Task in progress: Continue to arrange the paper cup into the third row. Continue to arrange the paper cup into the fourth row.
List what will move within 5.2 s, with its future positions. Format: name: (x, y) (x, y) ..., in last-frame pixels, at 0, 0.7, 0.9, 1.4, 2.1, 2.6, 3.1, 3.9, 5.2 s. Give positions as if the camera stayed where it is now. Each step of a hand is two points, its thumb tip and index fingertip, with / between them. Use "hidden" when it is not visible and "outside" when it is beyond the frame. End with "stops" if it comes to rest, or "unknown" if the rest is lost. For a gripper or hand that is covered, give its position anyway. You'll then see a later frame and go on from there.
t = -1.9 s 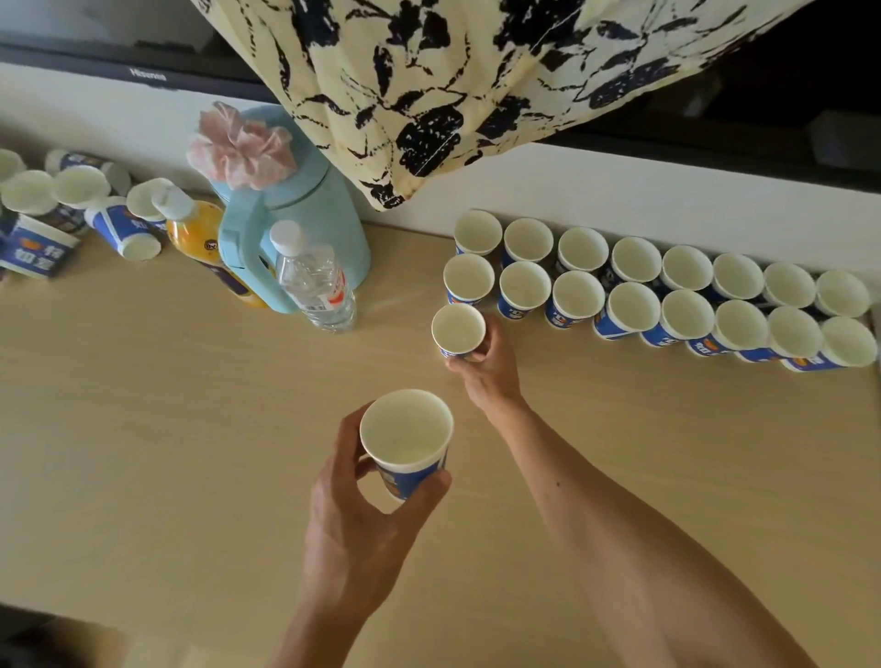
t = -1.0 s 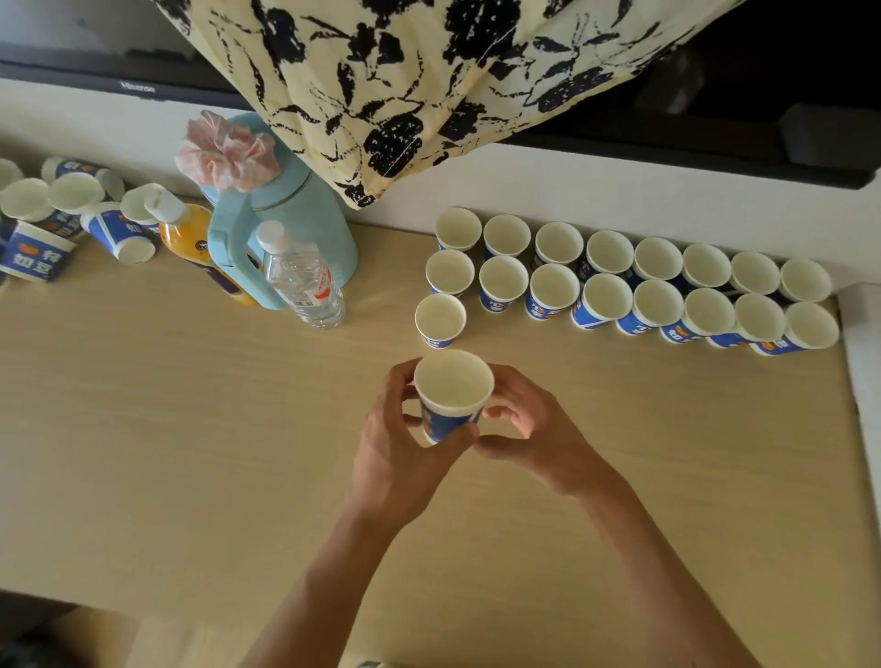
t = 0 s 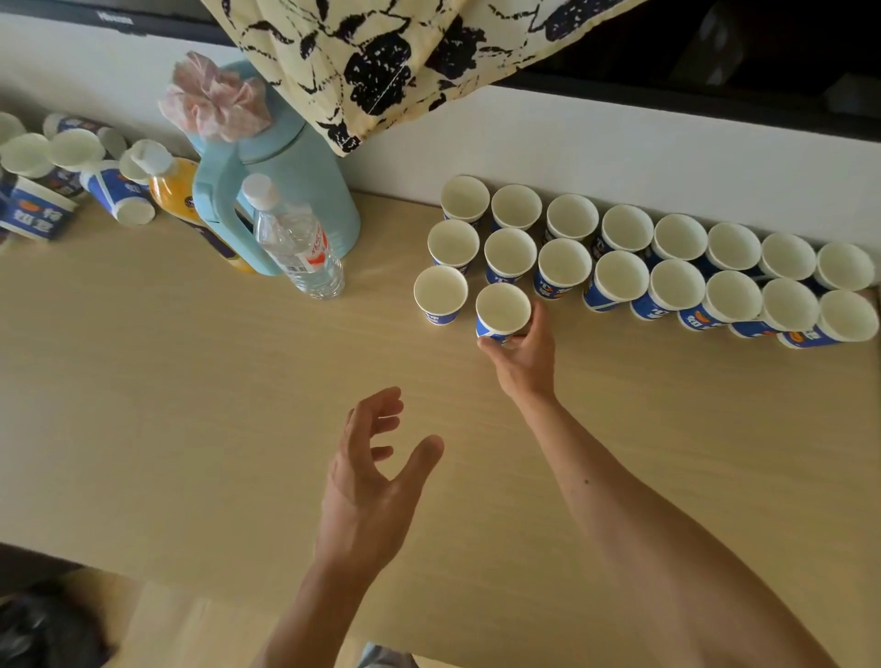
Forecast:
left hand: (436, 442)/(406, 390) (460, 440)/(430, 391) (456, 447)/(424, 399) (370, 490)/(343, 433) outside outside outside outside outside
right hand: (480, 339)/(512, 310) (483, 337)/(519, 299) (498, 357)/(534, 325) (409, 403)/(430, 361) outside outside outside outside outside

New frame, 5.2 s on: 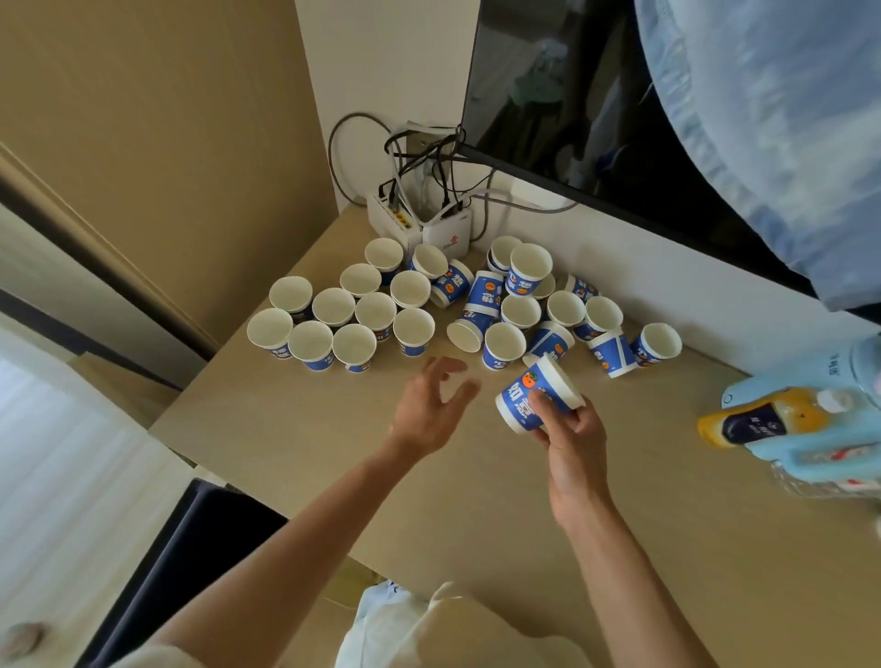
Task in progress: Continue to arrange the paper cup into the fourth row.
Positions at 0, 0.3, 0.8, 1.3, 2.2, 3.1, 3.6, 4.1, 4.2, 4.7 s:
blue and white paper cup: (538, 394) (533, 401) (542, 418) (561, 444) outside outside outside outside outside outside
blue and white paper cup: (414, 332) (414, 332) (433, 358) (489, 376) outside outside outside outside outside outside
left hand: (476, 381)/(465, 370) (434, 373)/(425, 350) (444, 376)/(433, 356) (512, 383)/(468, 354) outside outside outside outside outside outside
right hand: (531, 395)/(540, 382) (525, 403)/(534, 390) (533, 416)/(543, 406) (550, 445)/(561, 433) outside outside outside outside outside outside

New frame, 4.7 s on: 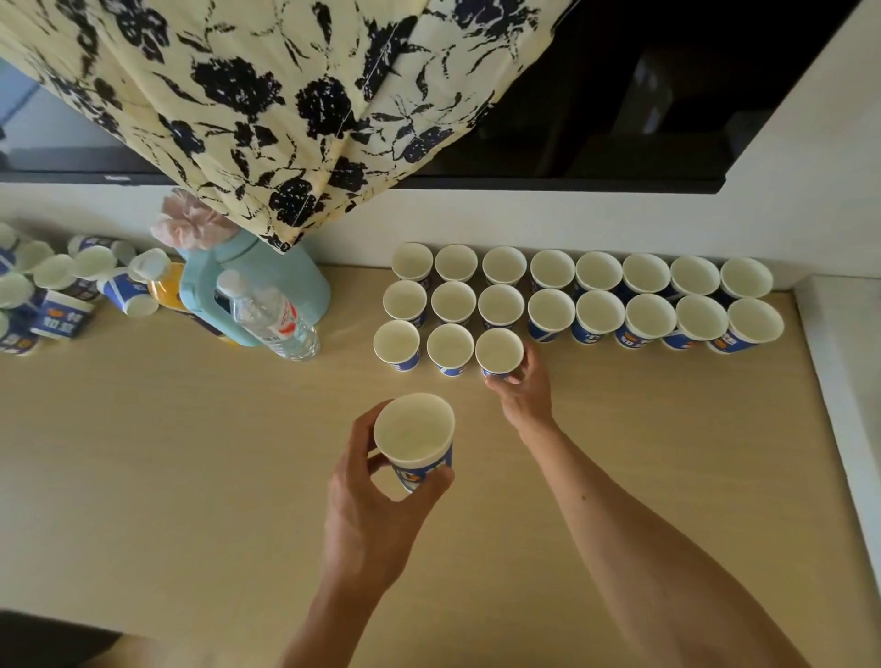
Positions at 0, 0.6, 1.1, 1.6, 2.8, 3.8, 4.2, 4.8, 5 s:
blue and white paper cup: (416, 441) (445, 431) (517, 422) (565, 369) (548, 358) stops
left hand: (447, 474)/(409, 407) (472, 466)/(429, 397) (530, 464)/(495, 393) (494, 467)/(465, 414) (415, 491)/(396, 447) outside outside outside outside
right hand: (482, 380)/(504, 343) (515, 397)/(532, 365) (522, 445)/(512, 391) (542, 390)/(572, 361) (489, 423)/(517, 397) outside outside outside outside

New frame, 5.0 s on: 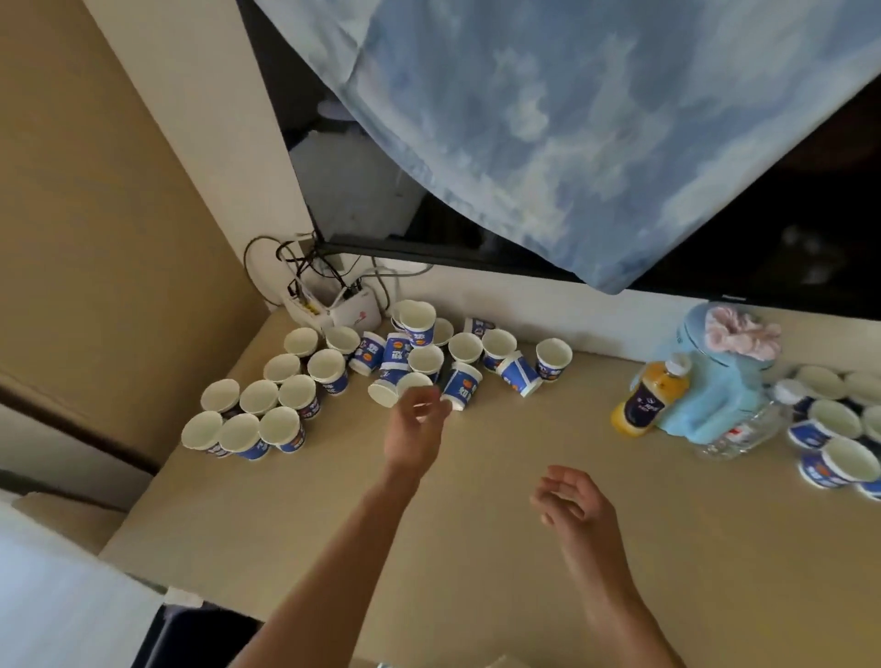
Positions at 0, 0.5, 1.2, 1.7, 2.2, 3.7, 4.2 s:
blue and white paper cup: (417, 322) (420, 322) (464, 430) (482, 441) (492, 453) outside outside
blue and white paper cup: (414, 387) (414, 387) (414, 387) (414, 387) (421, 397) outside outside
left hand: (446, 400)/(440, 393) (422, 345)/(416, 323) (445, 447)/(440, 434) (429, 404)/(398, 371) (437, 409)/(411, 378) outside outside
right hand: (534, 497)/(539, 478) (509, 497)/(517, 479) (438, 458)/(472, 401) (454, 454)/(488, 422) (467, 461)/(499, 437) outside outside

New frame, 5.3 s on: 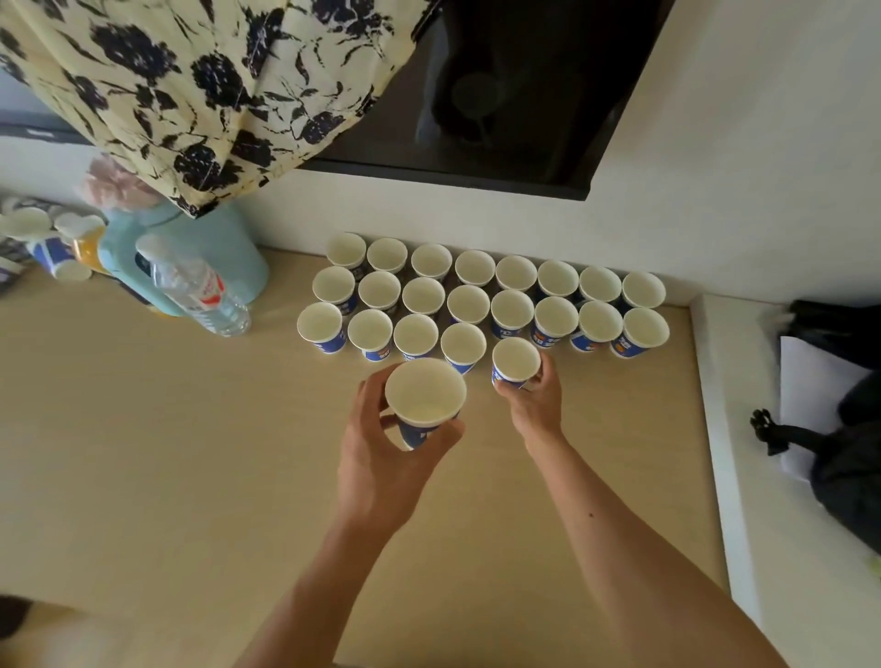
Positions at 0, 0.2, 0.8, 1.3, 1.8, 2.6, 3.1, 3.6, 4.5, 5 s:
blue and white paper cup: (425, 401) (426, 410) (437, 417) (471, 405) (540, 393) (558, 362) stops
left hand: (457, 428)/(421, 376) (461, 436)/(420, 383) (467, 443)/(429, 386) (497, 434)/(456, 381) (543, 430)/(518, 359) (492, 427)/(473, 395) (483, 431)/(466, 400) (389, 429)/(373, 401) outside outside
right hand: (494, 386)/(522, 355) (492, 382)/(519, 350) (494, 378)/(524, 350) (521, 400)/(529, 367) (528, 422)/(538, 365) (538, 383)/(564, 350) (538, 389)/(572, 358) (464, 398)/(496, 364) outside outside

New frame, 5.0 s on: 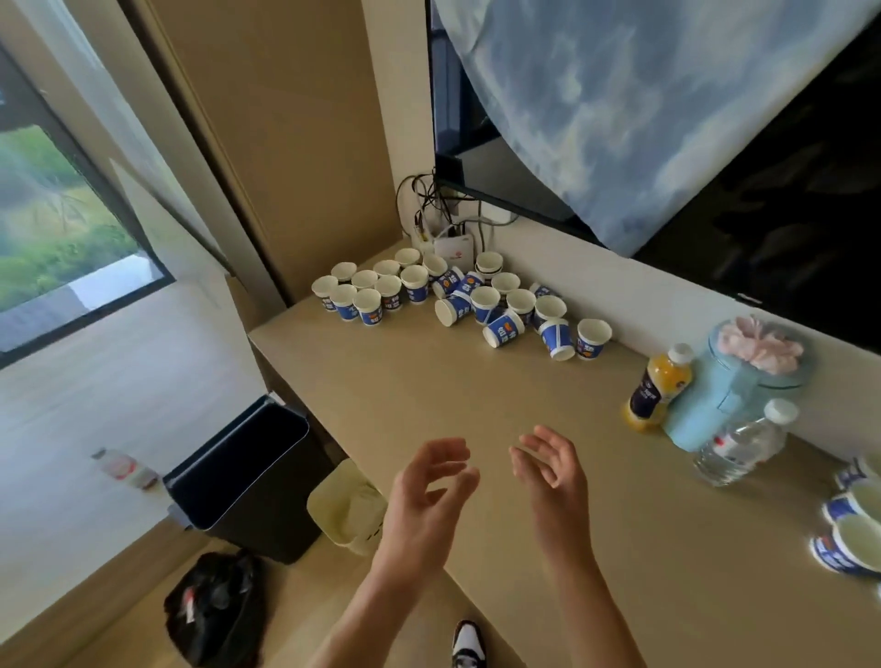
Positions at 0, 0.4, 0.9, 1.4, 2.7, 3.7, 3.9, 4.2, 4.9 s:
blue and white paper cup: (504, 328) (504, 328) (504, 328) (504, 328) (464, 321) (506, 336) (547, 403) (644, 561) outside
blue and white paper cup: (556, 339) (556, 339) (556, 339) (556, 339) (552, 338) (582, 395) (637, 475) outside outside
left hand: (475, 464)/(472, 449) (474, 358)/(474, 354) (444, 304)/(443, 303) (503, 334)/(489, 327) (465, 325)/(467, 332) (506, 352)/(513, 341) (547, 436)/(557, 400) (651, 628)/(661, 555) outside
right hand: (514, 452)/(532, 427) (498, 389)/(517, 371) (457, 322)/(480, 317) (479, 364)/(501, 365) (539, 343)/(567, 330) (554, 385)/(600, 394) (599, 462)/(658, 471) outside outside

